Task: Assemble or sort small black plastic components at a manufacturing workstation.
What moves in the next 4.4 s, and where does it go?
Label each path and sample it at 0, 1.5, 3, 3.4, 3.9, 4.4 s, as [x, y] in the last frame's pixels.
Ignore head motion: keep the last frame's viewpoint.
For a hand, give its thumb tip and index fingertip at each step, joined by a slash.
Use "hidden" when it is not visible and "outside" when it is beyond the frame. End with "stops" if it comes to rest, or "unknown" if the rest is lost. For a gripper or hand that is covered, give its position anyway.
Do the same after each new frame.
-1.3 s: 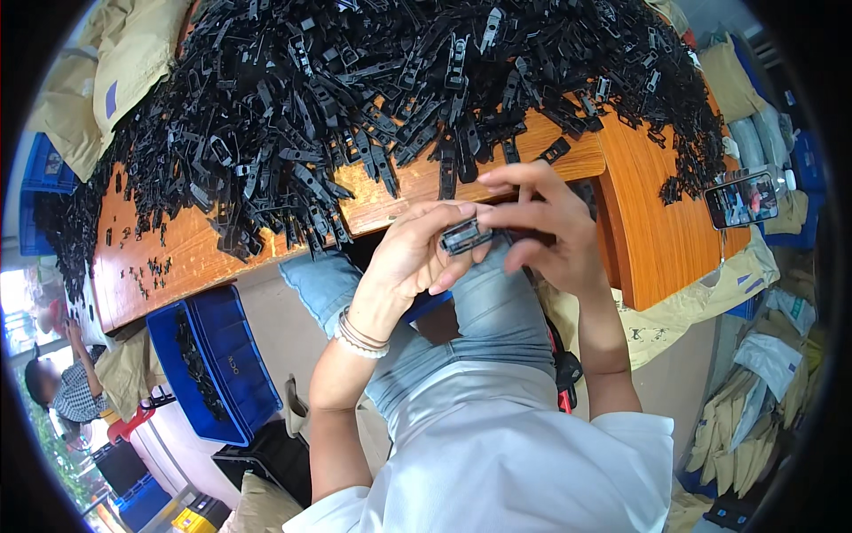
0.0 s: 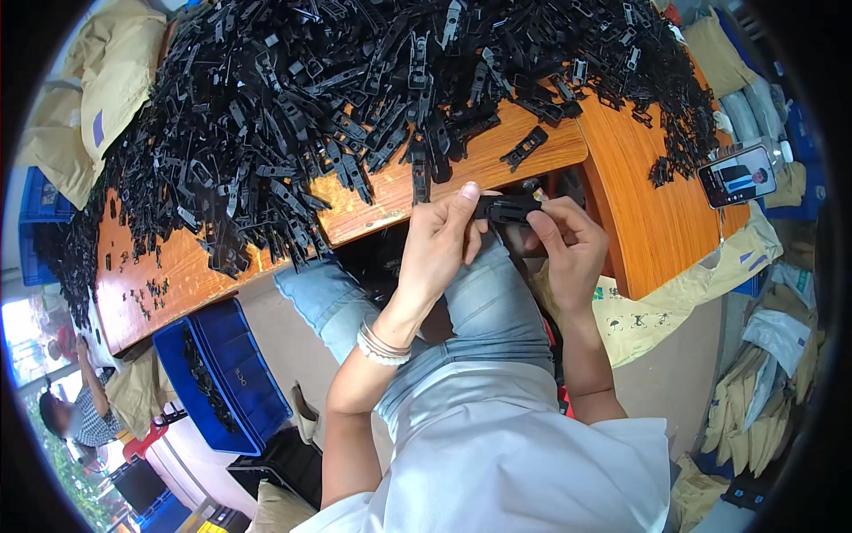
black plastic latch housing: [510, 209] [495, 168] [435, 231] hidden hidden hidden
long black plastic plate: hidden [424, 33] [423, 227] hidden hidden hidden
black plastic latch housing: hidden hidden hidden hidden [216, 97] [234, 133]
left hand: [470, 183]/[489, 226] [424, 49]/[424, 49] [433, 253]/[430, 220] [238, 115]/[230, 116] [227, 130]/[236, 119] [238, 127]/[224, 132]
right hand: [529, 216]/[531, 216] [518, 174]/[511, 160] [458, 230]/[448, 204] [438, 265]/[422, 255] [486, 239]/[473, 233] [589, 136]/[586, 128]

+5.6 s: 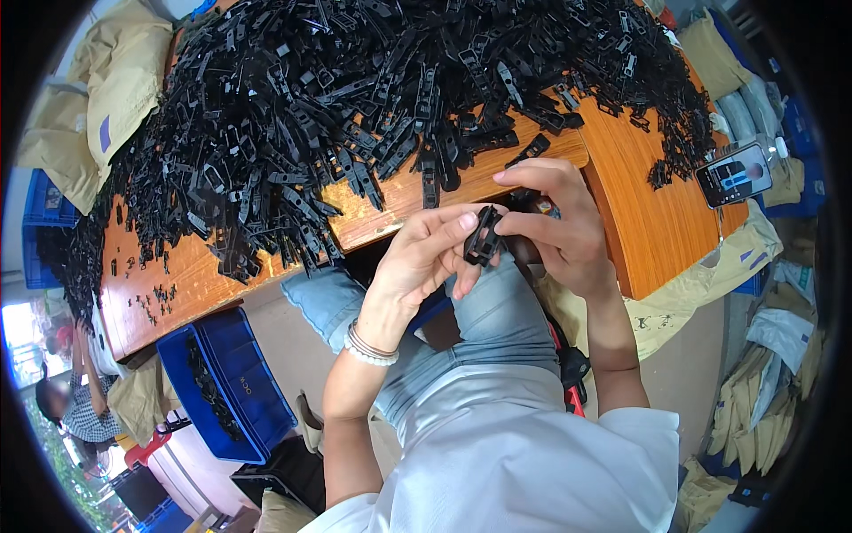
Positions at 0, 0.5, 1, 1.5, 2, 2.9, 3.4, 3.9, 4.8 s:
black plastic latch housing: [483, 235] [498, 238] [550, 209] [562, 198] [527, 204] [525, 168] [523, 160] [523, 161] [499, 181]
left hand: [466, 211]/[501, 213] [480, 213]/[513, 214] [530, 192]/[529, 187] [521, 193]/[519, 181] [530, 220]/[531, 213] [499, 76]/[494, 74] [515, 84]/[509, 82] [494, 72]/[502, 64] [483, 156]/[492, 148]
right hand: [524, 227]/[508, 223] [534, 232]/[520, 229] [566, 226]/[565, 208] [594, 204]/[585, 195] [552, 220]/[556, 217] [547, 175]/[544, 162] [541, 166]/[541, 153] [540, 167]/[538, 154] [524, 183]/[523, 156]

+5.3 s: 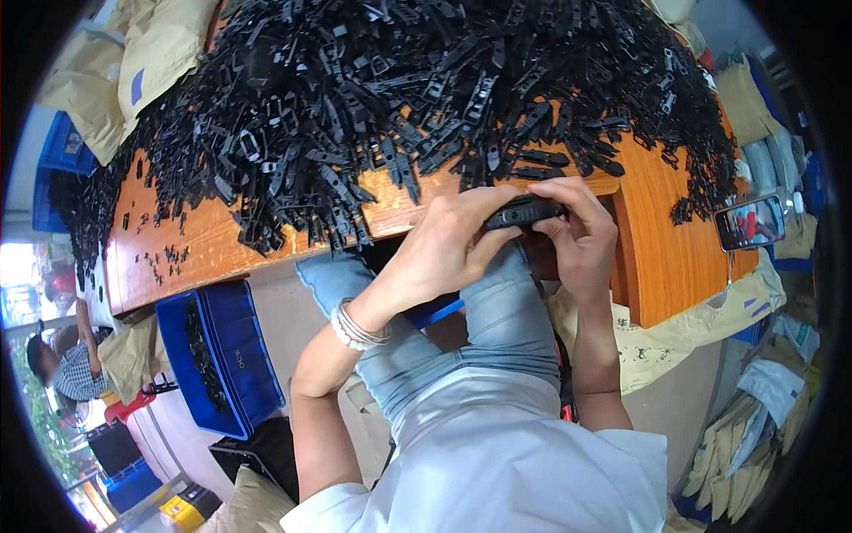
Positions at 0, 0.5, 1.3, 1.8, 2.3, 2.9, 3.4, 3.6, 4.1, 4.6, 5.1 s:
black plastic latch housing: hidden hidden [378, 144] [520, 248] [522, 255] [601, 221] [589, 218] [580, 222] [578, 229] [564, 217] [580, 214]
black plastic lever: [538, 173] [538, 173] [538, 173] [538, 173] [538, 173] [551, 174] [565, 203] [557, 213] [554, 224] [552, 212] hidden
left hand: [508, 234]/[519, 188] [337, 127]/[325, 130] [381, 139]/[371, 126] [506, 225]/[532, 219] [506, 229]/[530, 223] [542, 198]/[546, 180] [549, 195]/[554, 185] [544, 209]/[554, 199] [544, 220]/[557, 211] [567, 231]/[567, 235] [584, 207]/[579, 209]
right hand: [534, 218]/[534, 186] [472, 270]/[457, 253] [653, 148]/[654, 144] [548, 256]/[533, 256] [548, 263]/[536, 259] [599, 246]/[604, 233] [618, 223]/[609, 213] [608, 221]/[596, 215] [607, 226]/[594, 229] [583, 235]/[587, 233] [594, 227]/[592, 208]

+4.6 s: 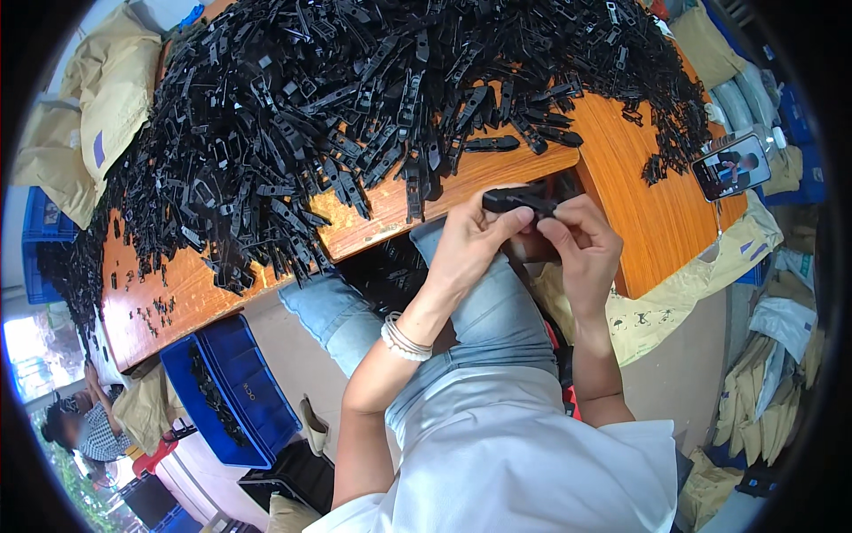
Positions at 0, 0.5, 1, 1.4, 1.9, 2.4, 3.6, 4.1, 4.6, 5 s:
long black plastic plate: hidden hidden hidden hidden [468, 110] [506, 173] hidden hidden hidden hidden
black plastic latch housing: hidden hidden hidden hidden hidden hidden hidden hidden [242, 118] [294, 129]
left hand: [527, 216]/[528, 220] [539, 188]/[536, 190] [481, 77]/[478, 77] [472, 65]/[473, 59] [451, 127]/[461, 114] [475, 222]/[500, 168] [273, 197]/[275, 191] [250, 146]/[246, 143] [233, 116]/[233, 128] [298, 132]/[289, 131]
right hand: [546, 217]/[551, 213] [555, 206]/[550, 186] [557, 212]/[551, 195] [541, 211]/[537, 194] [550, 188]/[542, 168] [547, 203]/[545, 178] [444, 280]/[428, 272] [472, 271]/[457, 267] [533, 202]/[526, 199] [572, 99]/[579, 98]

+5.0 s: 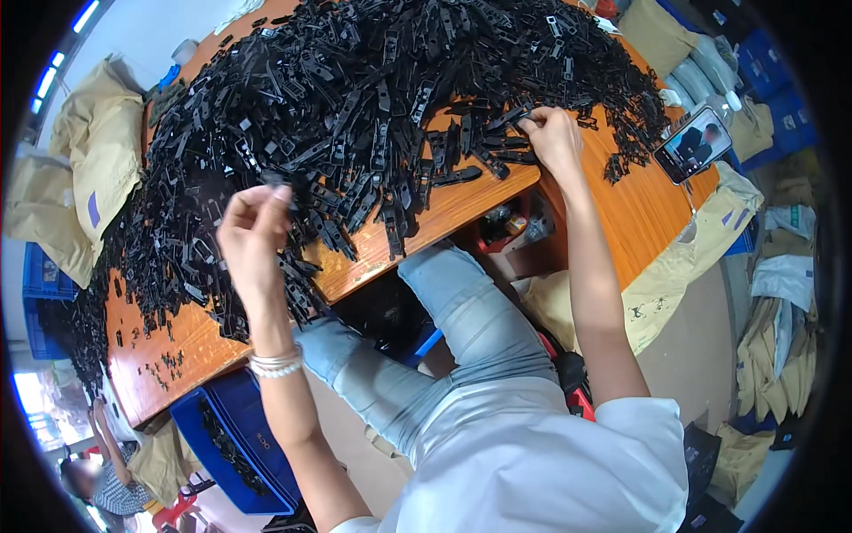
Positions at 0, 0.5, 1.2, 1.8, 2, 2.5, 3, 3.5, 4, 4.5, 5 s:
black plastic latch housing: [277, 187] [422, 246] [441, 260] [527, 200] [500, 210] [492, 229] [472, 232] [509, 197] [501, 213] [500, 215] [483, 208]
black plastic lever: [457, 176] [457, 176] [457, 176] [467, 171] [467, 210] [459, 235] [454, 233] hidden hidden hidden hidden
left hand: [281, 189]/[273, 189] [420, 264]/[402, 227] [440, 275]/[427, 242] [452, 182]/[453, 175] [456, 208]/[462, 195] [460, 225]/[470, 216] [486, 237]/[485, 241] [462, 149]/[462, 152] [422, 99]/[431, 88] [433, 109]/[426, 100] [438, 104]/[433, 103]
right hand: [527, 118]/[534, 115] [525, 164]/[524, 146] [467, 275]/[454, 258] [549, 205]/[540, 201] [535, 203]/[521, 208] [519, 216]/[511, 230] [497, 241]/[500, 240] [532, 202]/[520, 194] [523, 217]/[516, 207] [522, 219]/[513, 209] [504, 211]/[498, 202]

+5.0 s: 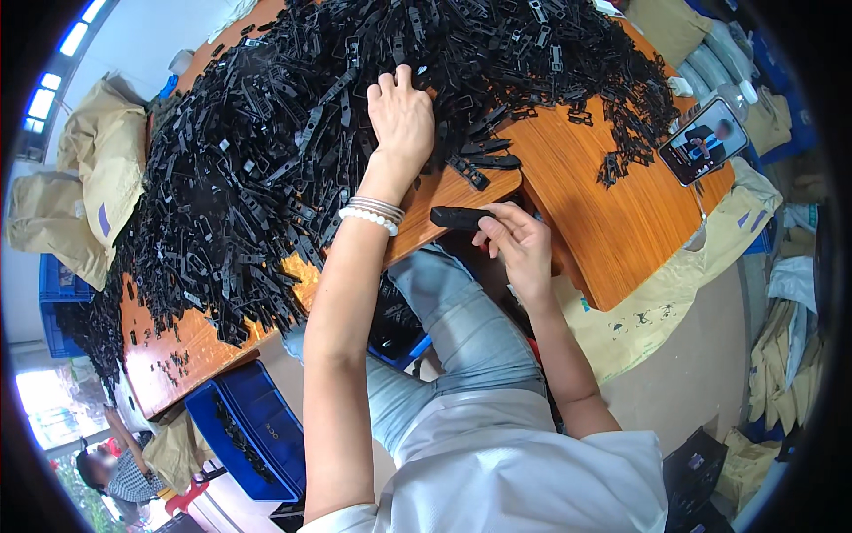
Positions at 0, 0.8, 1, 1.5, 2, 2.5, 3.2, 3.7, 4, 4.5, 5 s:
black plastic latch housing: [462, 217] [432, 257] [416, 285] [421, 283] [399, 298] hidden hidden hidden hidden hidden hidden
long black plastic plate: hidden [390, 229] [418, 246] [400, 269] [393, 291] hidden hidden hidden hidden hidden hidden
left hand: [417, 105]/[413, 104] [397, 217]/[404, 210] [417, 245]/[409, 243] [397, 290]/[398, 259] [405, 319]/[392, 286] [372, 298]/[365, 289] [457, 214]/[439, 171] [439, 218]/[438, 189] [409, 243]/[402, 220] [225, 192]/[222, 198] [223, 239]/[212, 229]
right hand: [483, 220]/[478, 210] [454, 253]/[442, 237] [439, 284]/[434, 262] [431, 289]/[433, 264] [418, 291]/[412, 265] [440, 246]/[429, 230] [427, 126]/[433, 110] [476, 115]/[467, 106] [478, 115]/[469, 104] [498, 117]/[488, 102] [534, 123]/[540, 113]

